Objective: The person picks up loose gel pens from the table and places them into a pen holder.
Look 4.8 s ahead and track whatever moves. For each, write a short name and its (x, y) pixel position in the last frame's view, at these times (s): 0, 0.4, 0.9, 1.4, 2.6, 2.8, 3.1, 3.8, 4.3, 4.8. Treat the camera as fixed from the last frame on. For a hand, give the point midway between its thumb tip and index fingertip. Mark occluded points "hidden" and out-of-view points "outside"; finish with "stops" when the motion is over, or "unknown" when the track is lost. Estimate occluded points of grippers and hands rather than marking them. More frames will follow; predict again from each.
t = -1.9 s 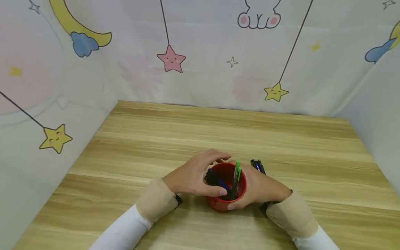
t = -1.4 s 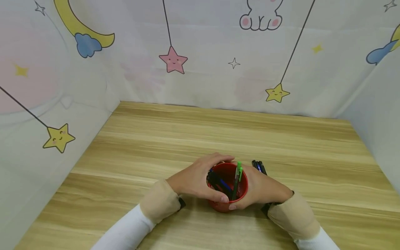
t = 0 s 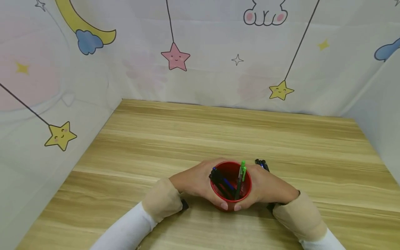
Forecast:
right hand: (224, 187) (225, 188) (228, 189) (233, 188) (245, 175) (247, 172) (247, 171) (249, 169) (252, 166) (253, 165)

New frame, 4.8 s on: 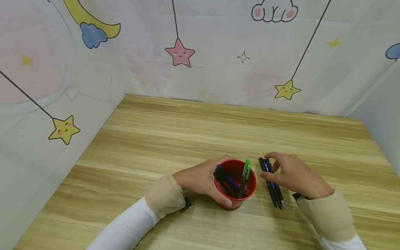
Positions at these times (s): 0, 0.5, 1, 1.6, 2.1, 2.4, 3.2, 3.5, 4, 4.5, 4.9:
black gel pen with silver tip: (276, 185) (276, 185) (276, 185) (276, 185) (273, 189) (272, 189) (273, 186) (273, 183) (273, 180) (272, 178) (272, 176)
right hand: (256, 165) (258, 167) (261, 168) (262, 169) (264, 171) (263, 171) (263, 168) (263, 167) (263, 164) (262, 161) (263, 160)

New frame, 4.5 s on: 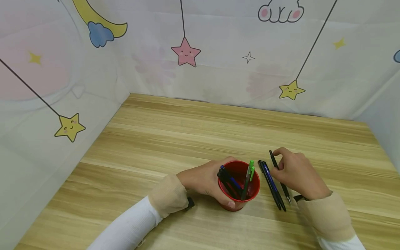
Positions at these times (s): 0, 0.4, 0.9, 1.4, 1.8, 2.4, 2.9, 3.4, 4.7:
black gel pen with silver tip: (280, 177) (280, 175) (280, 174) (278, 172) (277, 169) (276, 166) (276, 164) (276, 163) (279, 157)
right hand: (268, 161) (269, 159) (270, 157) (269, 155) (270, 153) (271, 151) (273, 149) (275, 148) (281, 144)

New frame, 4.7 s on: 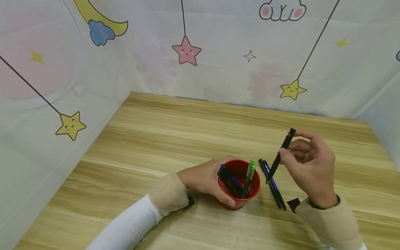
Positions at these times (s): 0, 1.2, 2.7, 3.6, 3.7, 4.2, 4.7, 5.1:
black gel pen with silver tip: (280, 156) (277, 155) (240, 178) stops
right hand: (282, 142) (280, 144) (261, 156) (257, 157) stops

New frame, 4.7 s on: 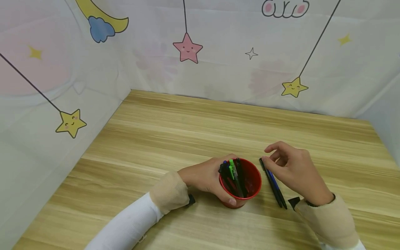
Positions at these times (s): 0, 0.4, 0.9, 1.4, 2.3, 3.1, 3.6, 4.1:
right hand: (259, 155) (260, 156) (260, 156) (261, 157) (262, 158) (265, 160) (265, 162) (265, 164)

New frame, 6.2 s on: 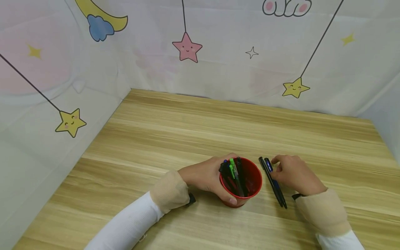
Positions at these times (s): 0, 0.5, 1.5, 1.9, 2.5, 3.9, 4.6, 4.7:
blue and black gel pen: (277, 183) (277, 183) (278, 182) (278, 181) (278, 180) (276, 177) stops
right hand: (267, 168) (267, 168) (266, 166) (265, 166) (264, 165) (265, 161) stops

